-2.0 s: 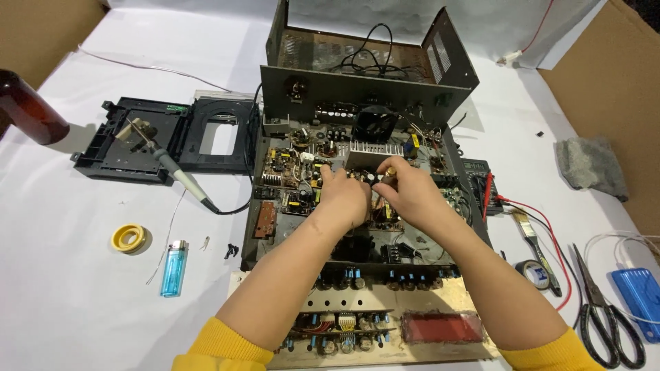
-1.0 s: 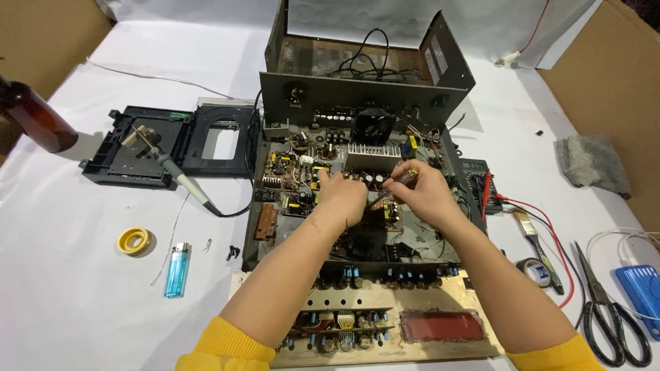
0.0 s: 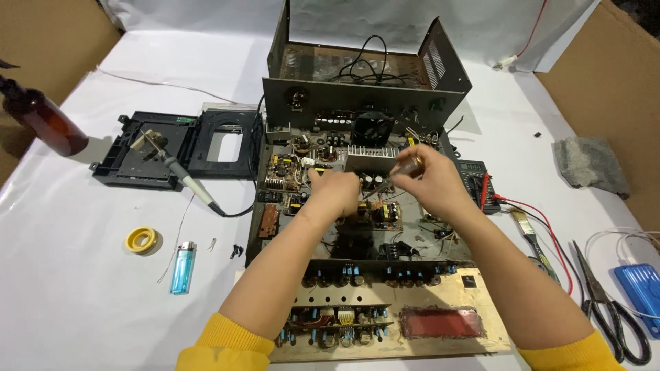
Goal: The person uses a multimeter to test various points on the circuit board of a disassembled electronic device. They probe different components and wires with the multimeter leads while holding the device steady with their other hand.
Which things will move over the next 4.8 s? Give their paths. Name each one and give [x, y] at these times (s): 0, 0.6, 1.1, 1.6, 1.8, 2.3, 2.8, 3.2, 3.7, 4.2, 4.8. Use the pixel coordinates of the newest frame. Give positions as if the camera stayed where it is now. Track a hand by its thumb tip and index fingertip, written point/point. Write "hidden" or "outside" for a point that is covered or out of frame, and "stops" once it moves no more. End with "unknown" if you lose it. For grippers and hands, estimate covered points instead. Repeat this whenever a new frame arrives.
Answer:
clear tester screwdriver with brass cap: [395, 173] [352, 183] [354, 181] [409, 195] [430, 210] [395, 176] [355, 181] [349, 177] [343, 179] [342, 180] [338, 186]
left hand: [343, 202]/[346, 210] [335, 200]/[338, 206] [346, 206]/[345, 205] [350, 202]/[355, 199] [325, 194]/[328, 201] [303, 210]/[316, 202] [310, 204]/[317, 193] [306, 200]/[310, 199] [303, 198]/[306, 199] [301, 199]/[306, 201] [295, 205]/[291, 195]
right hand: [392, 182]/[394, 161] [353, 187]/[350, 172] [356, 190]/[356, 180] [410, 210]/[404, 196] [428, 217]/[426, 202] [393, 187]/[393, 169] [358, 187]/[355, 174] [347, 181]/[345, 172] [340, 184]/[340, 175] [337, 189]/[338, 179] [337, 192]/[333, 182]

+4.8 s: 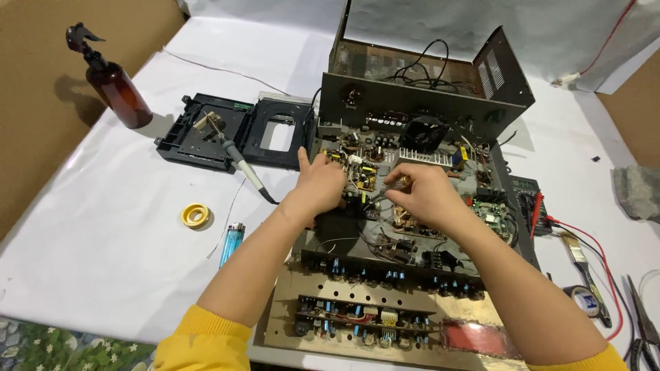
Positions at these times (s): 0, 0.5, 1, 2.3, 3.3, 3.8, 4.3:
clear tester screwdriver with brass cap: [392, 188] [385, 188] [384, 185] [361, 182] [361, 184] [354, 179] [337, 170]
right hand: [390, 194]/[386, 183] [382, 195]/[383, 187] [384, 190]/[380, 179] [360, 191]/[360, 182] [356, 189]/[360, 183] [350, 185]/[351, 180] [332, 174]/[341, 174]

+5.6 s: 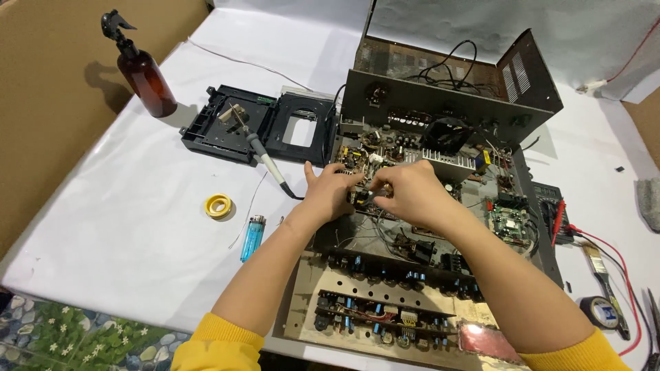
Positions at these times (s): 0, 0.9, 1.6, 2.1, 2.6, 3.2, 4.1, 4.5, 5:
clear tester screwdriver with brass cap: [375, 193] [402, 189] [403, 191] [417, 195] [412, 193] [437, 189] [479, 251] [476, 256] [461, 263]
left hand: [351, 209]/[362, 179] [346, 207]/[361, 182] [345, 208]/[360, 182] [347, 208]/[359, 184] [346, 208]/[358, 184] [347, 209]/[359, 182] [400, 257]/[395, 237] [391, 244]/[390, 249] [388, 244]/[390, 247]
right hand: [376, 199]/[375, 194] [399, 197]/[398, 186] [397, 200]/[397, 188] [415, 199]/[421, 195] [406, 199]/[412, 194] [436, 189]/[442, 182] [482, 258]/[482, 252] [469, 261]/[472, 256] [451, 267]/[456, 259]

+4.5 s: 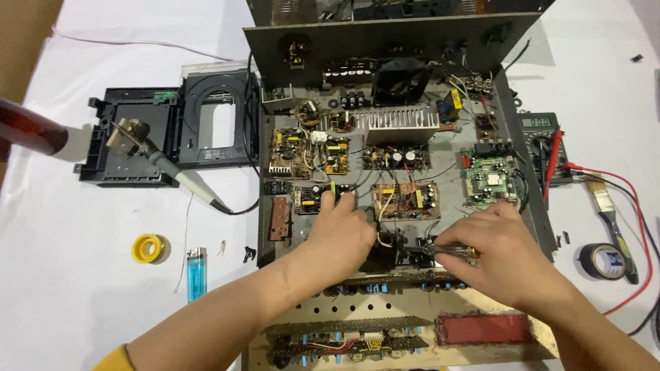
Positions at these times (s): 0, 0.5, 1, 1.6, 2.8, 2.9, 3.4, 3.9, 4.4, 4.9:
clear tester screwdriver with brass cap: [445, 249] [425, 271] [396, 275] [412, 208] [400, 188] [423, 185] [521, 216] [480, 208] [470, 210] [467, 204]
left hand: [351, 246]/[352, 250] [349, 245]/[353, 247] [347, 242]/[351, 254] [361, 260]/[357, 237] [362, 262]/[355, 238] [363, 263]/[357, 237] [385, 208]/[375, 209] [388, 206]/[382, 200] stops
right hand: [438, 258]/[441, 250] [413, 278]/[418, 268] [399, 274]/[401, 278] [412, 215]/[413, 200] [394, 188]/[405, 179] [422, 183]/[428, 173] [524, 216]/[527, 207] [483, 211]/[488, 196] [469, 217]/[472, 204] [464, 206]/[475, 199]

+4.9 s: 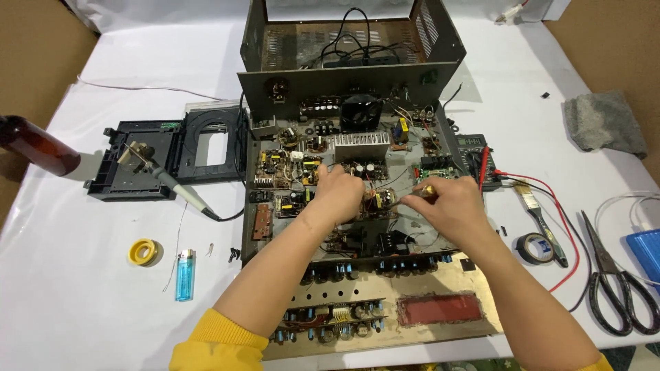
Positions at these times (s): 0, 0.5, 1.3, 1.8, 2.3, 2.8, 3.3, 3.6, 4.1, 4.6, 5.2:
clear tester screwdriver with brass cap: [410, 196] [418, 192] [380, 187] [372, 173] [388, 165] [410, 172] [387, 174] [380, 171] [399, 137] [384, 135] [382, 138]
left hand: [356, 211]/[351, 206] [355, 212]/[353, 202] [351, 200]/[352, 202] [351, 198]/[352, 200] [349, 198]/[351, 203] [352, 180]/[357, 172] [360, 174]/[362, 173] [356, 176]/[357, 175] [360, 174]/[351, 181] [355, 176]/[350, 183] [354, 176]/[352, 179]
right hand: [408, 197]/[416, 191] [420, 191]/[424, 185] [376, 197]/[393, 187] [370, 180]/[380, 172] [380, 170]/[392, 165] [412, 176]/[408, 164] [385, 181]/[387, 171] [377, 172]/[388, 167] [397, 133]/[402, 138] [374, 127]/[392, 138] [375, 140]/[385, 140]

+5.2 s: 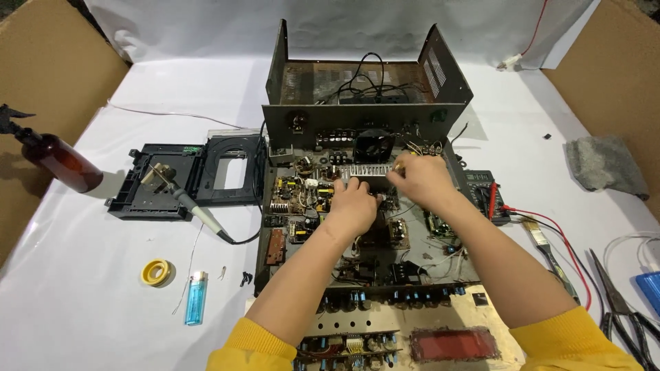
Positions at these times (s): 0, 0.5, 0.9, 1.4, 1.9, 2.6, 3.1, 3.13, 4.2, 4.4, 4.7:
clear tester screwdriver with brass cap: [396, 170] [387, 175] [402, 173] [387, 177] [377, 172] [367, 171] [369, 170] [369, 170] [364, 188] [367, 187] [380, 175]
left hand: [368, 205]/[365, 209] [367, 208]/[366, 206] [348, 194]/[350, 196] [357, 176]/[352, 185] [354, 179]/[350, 186] [352, 179]/[345, 191] [350, 178]/[345, 191] [350, 179]/[345, 191] [334, 195]/[356, 179] [335, 194]/[357, 174] [325, 176]/[339, 166]
right hand: [390, 172]/[398, 172] [378, 183]/[395, 180] [392, 170]/[397, 166] [381, 179]/[383, 174] [366, 176]/[379, 172] [360, 179]/[375, 175] [359, 177]/[367, 175] [357, 175]/[368, 175] [357, 195]/[361, 190] [358, 194]/[370, 190] [370, 176]/[372, 171]

